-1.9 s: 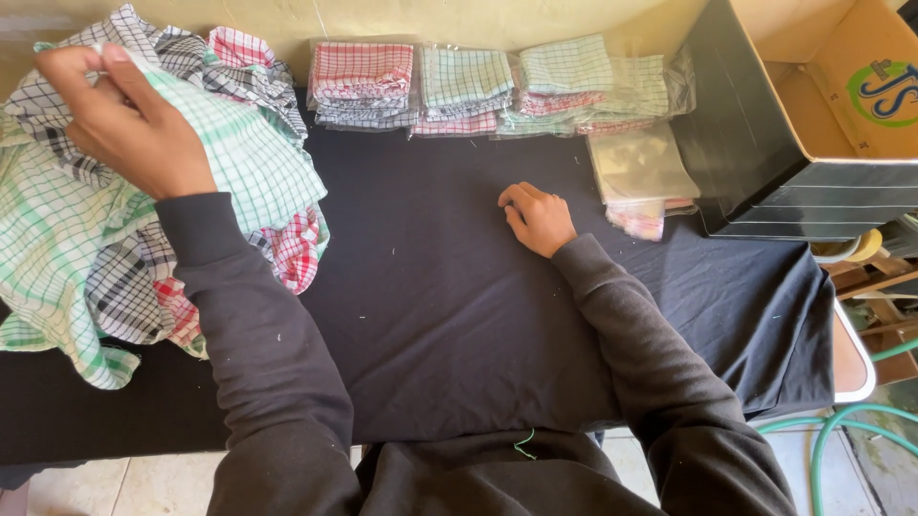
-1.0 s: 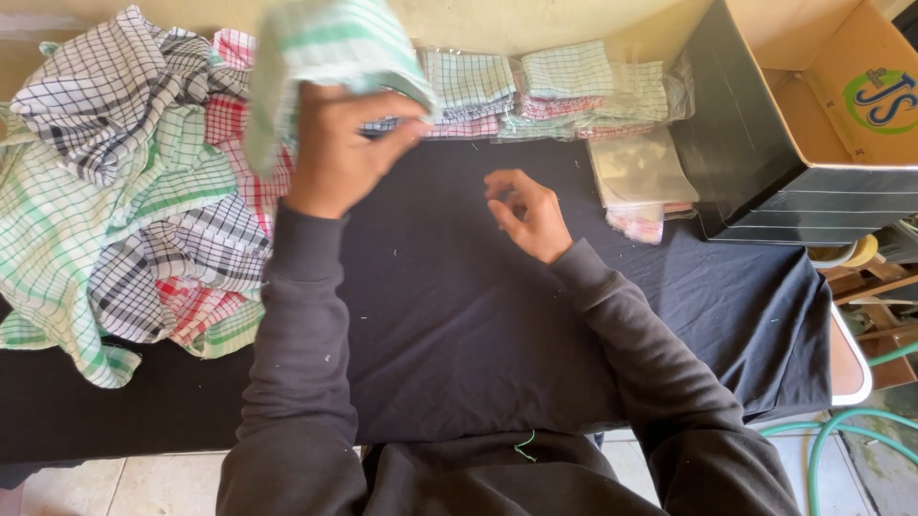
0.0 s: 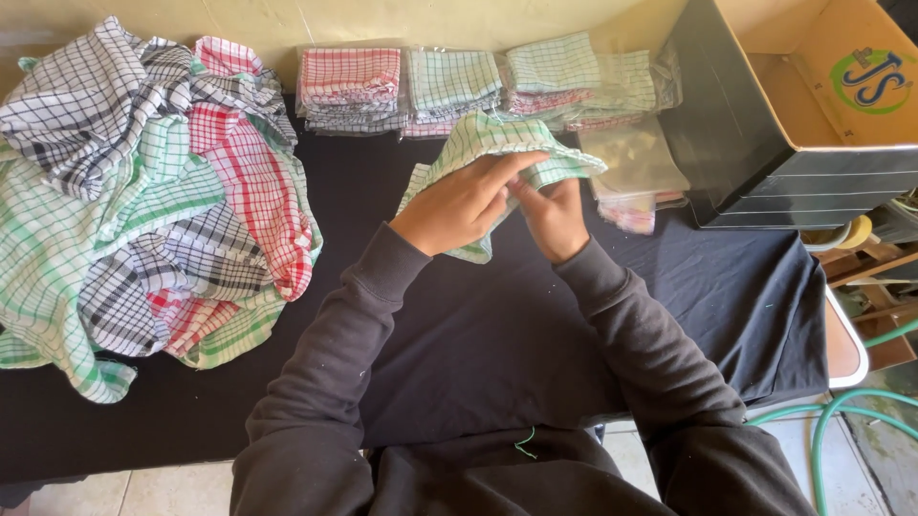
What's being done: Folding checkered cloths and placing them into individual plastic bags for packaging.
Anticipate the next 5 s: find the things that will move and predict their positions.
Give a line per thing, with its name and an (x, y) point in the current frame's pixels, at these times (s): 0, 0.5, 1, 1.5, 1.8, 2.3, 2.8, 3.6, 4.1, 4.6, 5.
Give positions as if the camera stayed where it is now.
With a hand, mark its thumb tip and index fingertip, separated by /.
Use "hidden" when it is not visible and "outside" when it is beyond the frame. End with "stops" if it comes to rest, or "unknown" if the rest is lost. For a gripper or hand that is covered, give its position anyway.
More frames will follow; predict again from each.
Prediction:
green and white checkered cloth: (499, 158) (476, 233) (473, 238) (443, 170) (419, 163) (412, 177) (415, 180) (469, 261) (463, 258) (460, 248) (457, 247)
left hand: (502, 189)/(545, 155) (483, 167)/(473, 118) (492, 179)/(492, 183) (389, 83)/(384, 85) (306, 52)/(298, 69) (312, 85)/(290, 85) (266, 79)/(253, 22) (262, 117)/(266, 114) (323, 192)/(328, 166) (324, 180)/(323, 171) (345, 155)/(349, 142)
right hand: (515, 182)/(519, 166) (506, 172)/(500, 188) (483, 199)/(495, 210) (548, 174)/(544, 165) (567, 159)/(562, 162) (573, 195)/(545, 193) (605, 151)/(602, 158) (675, 145)/(682, 139) (587, 175)/(581, 167) (579, 160)/(581, 161) (532, 176)/(522, 166)

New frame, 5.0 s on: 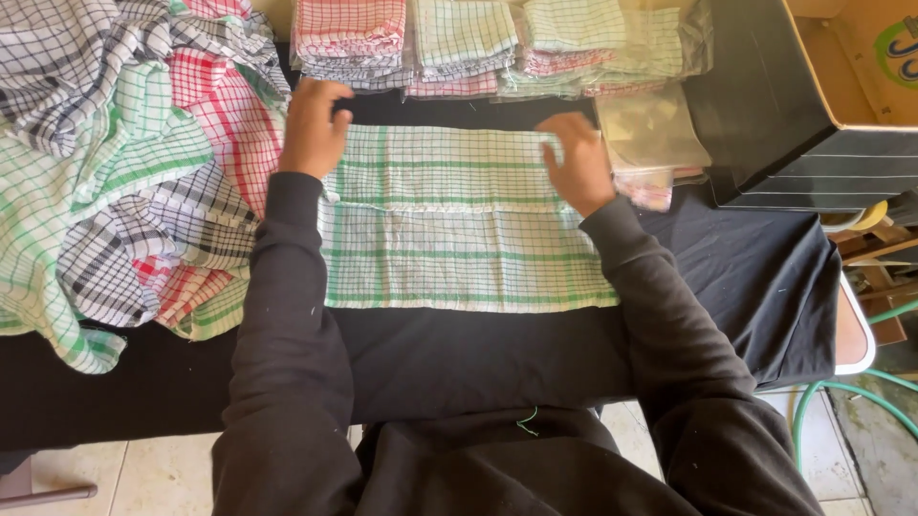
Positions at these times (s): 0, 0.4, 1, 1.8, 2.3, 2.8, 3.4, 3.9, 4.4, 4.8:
green and white checkered cloth: (462, 216) (462, 216) (462, 216) (468, 225) (468, 225) (470, 192) (464, 185) stops
left hand: (344, 111)/(349, 97) (384, 215)/(381, 178) (343, 324)/(342, 298) (336, 328)/(337, 313) (325, 310)/(331, 311) (321, 160)/(323, 158) (334, 155)/(329, 153) (326, 143)/(324, 144) stops
right hand: (547, 141)/(538, 129) (533, 199)/(526, 164) (601, 325)/(592, 290) (610, 305)/(610, 299) (640, 292)/(625, 286) (613, 160)/(605, 153) (595, 163)/(596, 157) (602, 144)/(607, 147) (597, 138)/(600, 138) (601, 138)/(599, 138)

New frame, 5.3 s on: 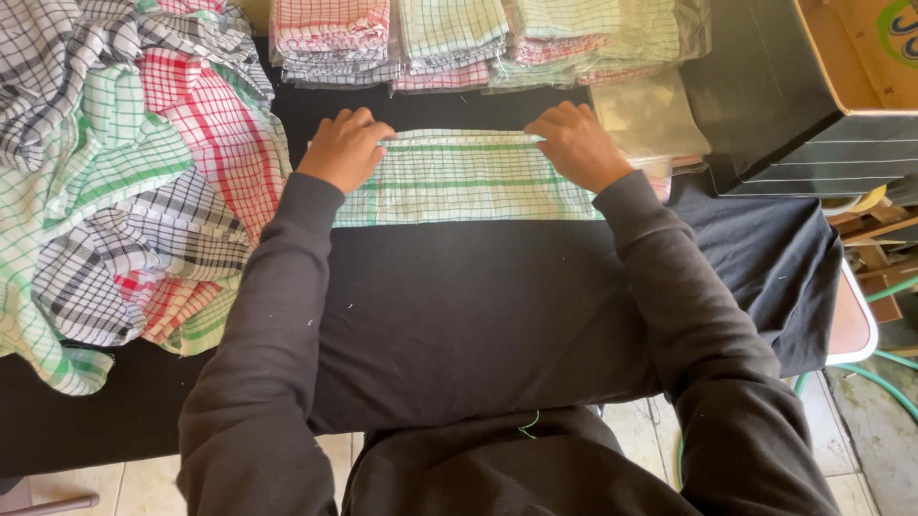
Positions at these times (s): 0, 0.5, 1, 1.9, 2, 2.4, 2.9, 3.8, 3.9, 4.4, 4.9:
green and white checkered cloth: (459, 178) (459, 175) (460, 178) (460, 178) (460, 178) (464, 180) (468, 178) (523, 167) (532, 171) (510, 180) (514, 181)
left hand: (376, 150)/(385, 138) (385, 138)/(383, 133) (471, 188)/(468, 152) (377, 163)/(362, 134) (365, 157)/(349, 137) (351, 147)/(317, 135) (374, 114)/(325, 122) (482, 205)/(496, 159) (475, 208)/(485, 160) (439, 209)/(453, 171) (448, 220)/(452, 216)
right hand: (540, 145)/(532, 137) (533, 133)/(537, 129) (479, 180)/(471, 141) (538, 177)/(543, 135) (510, 178)/(508, 136) (394, 256)/(376, 206) (418, 201)/(405, 175) (569, 124)/(576, 138) (574, 137)/(587, 145) (556, 159)/(576, 155) (574, 170)/(585, 175)

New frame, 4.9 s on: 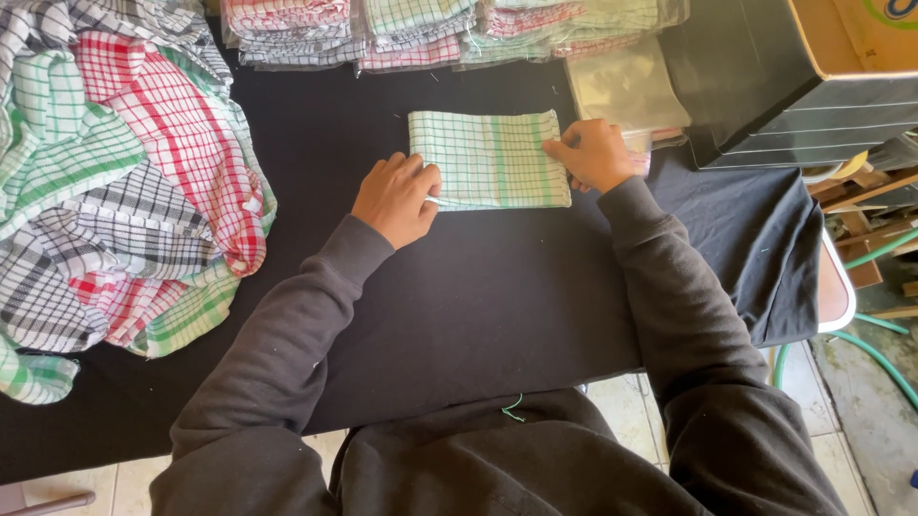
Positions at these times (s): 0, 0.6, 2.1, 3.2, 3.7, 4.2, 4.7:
green and white checkered cloth: (489, 161) (487, 160) (491, 164) (513, 159) (529, 150) (519, 155) (523, 155)
left hand: (424, 203)/(426, 200) (464, 204)/(468, 171) (444, 129)/(418, 108) (530, 89)/(515, 70) (531, 206)/(533, 172) (517, 202)/(524, 191) (538, 227)/(550, 201)
right hand: (551, 147)/(563, 151) (493, 179)/(487, 140) (445, 257)/(416, 211) (533, 117)/(520, 128) (547, 163)/(551, 148) (554, 170)/(578, 150) (519, 165)/(498, 140)

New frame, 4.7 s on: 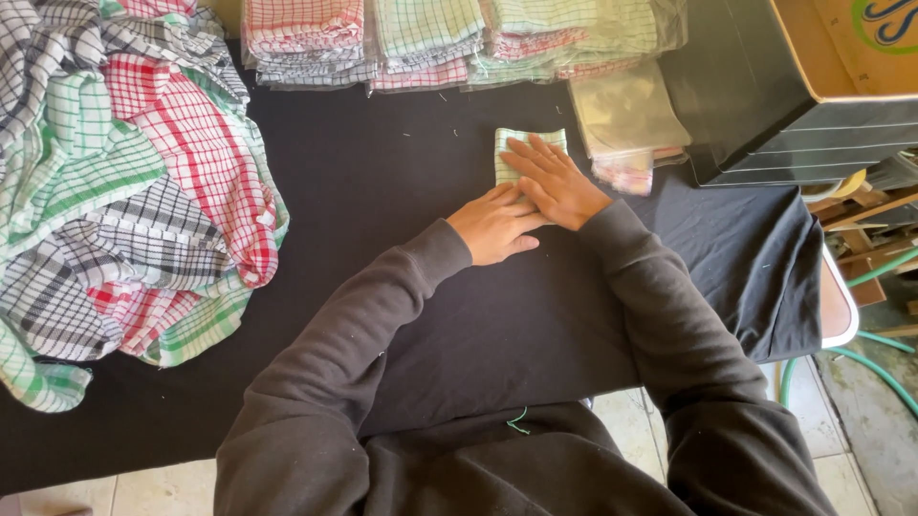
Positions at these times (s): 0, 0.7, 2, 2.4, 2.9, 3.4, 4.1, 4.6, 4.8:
clear plastic bag: hidden (627, 112) (637, 97) (590, 115) (546, 132) (529, 108) (537, 98) (541, 109) (548, 129)
left hand: (542, 242)/(553, 217) (526, 148)/(499, 123) (530, 147)/(530, 114) (505, 135)/(479, 57) (492, 106)/(493, 102) (494, 95)/(490, 99) (541, 127)/(548, 128) (501, 86)/(485, 73) (505, 106)/(504, 77)
right hand: (522, 182)/(502, 158) (616, 136)/(627, 106) (685, 94)/(697, 57) (624, 106)/(591, 92) (644, 93)/(569, 110) (555, 135)/(559, 107) (538, 145)/(544, 120) (566, 134)/(564, 132) (568, 132)/(560, 137)

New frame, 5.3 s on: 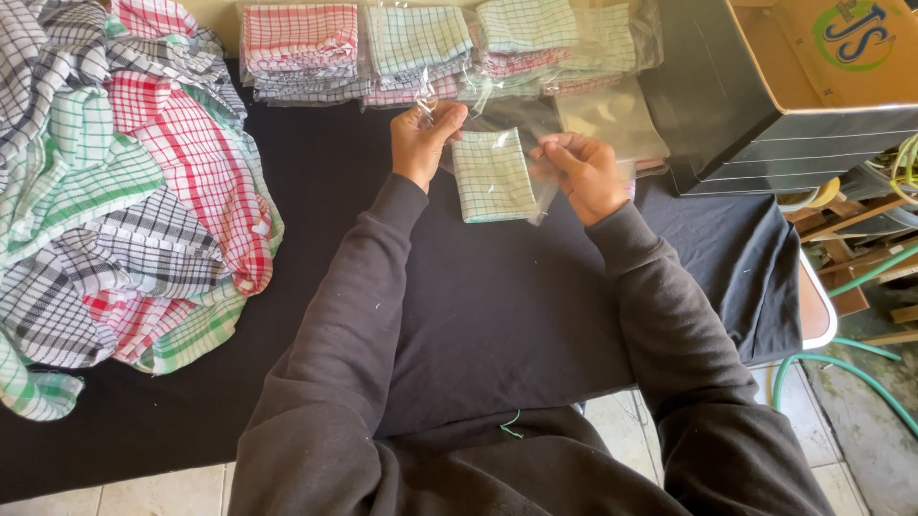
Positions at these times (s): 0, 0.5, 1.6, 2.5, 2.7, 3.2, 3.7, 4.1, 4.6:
clear plastic bag: (491, 143) (488, 139) (485, 145) (494, 150) (492, 150) (487, 150) (492, 141) (482, 132) (445, 134)
left hand: (465, 108)/(461, 114) (442, 95)/(442, 106) (417, 94)/(421, 98) (442, 119)/(444, 122) (441, 120)/(439, 124) (428, 110)/(421, 114) (433, 101)/(425, 106) (453, 133)/(455, 79) (381, 86)/(381, 68)
right hand: (549, 145)/(544, 145) (559, 152)/(539, 148) (521, 205)/(495, 151) (489, 202)/(472, 170) (492, 195)/(474, 167) (486, 198)/(483, 147) (499, 171)/(518, 125) (489, 178)/(517, 116) (522, 160)/(507, 151)

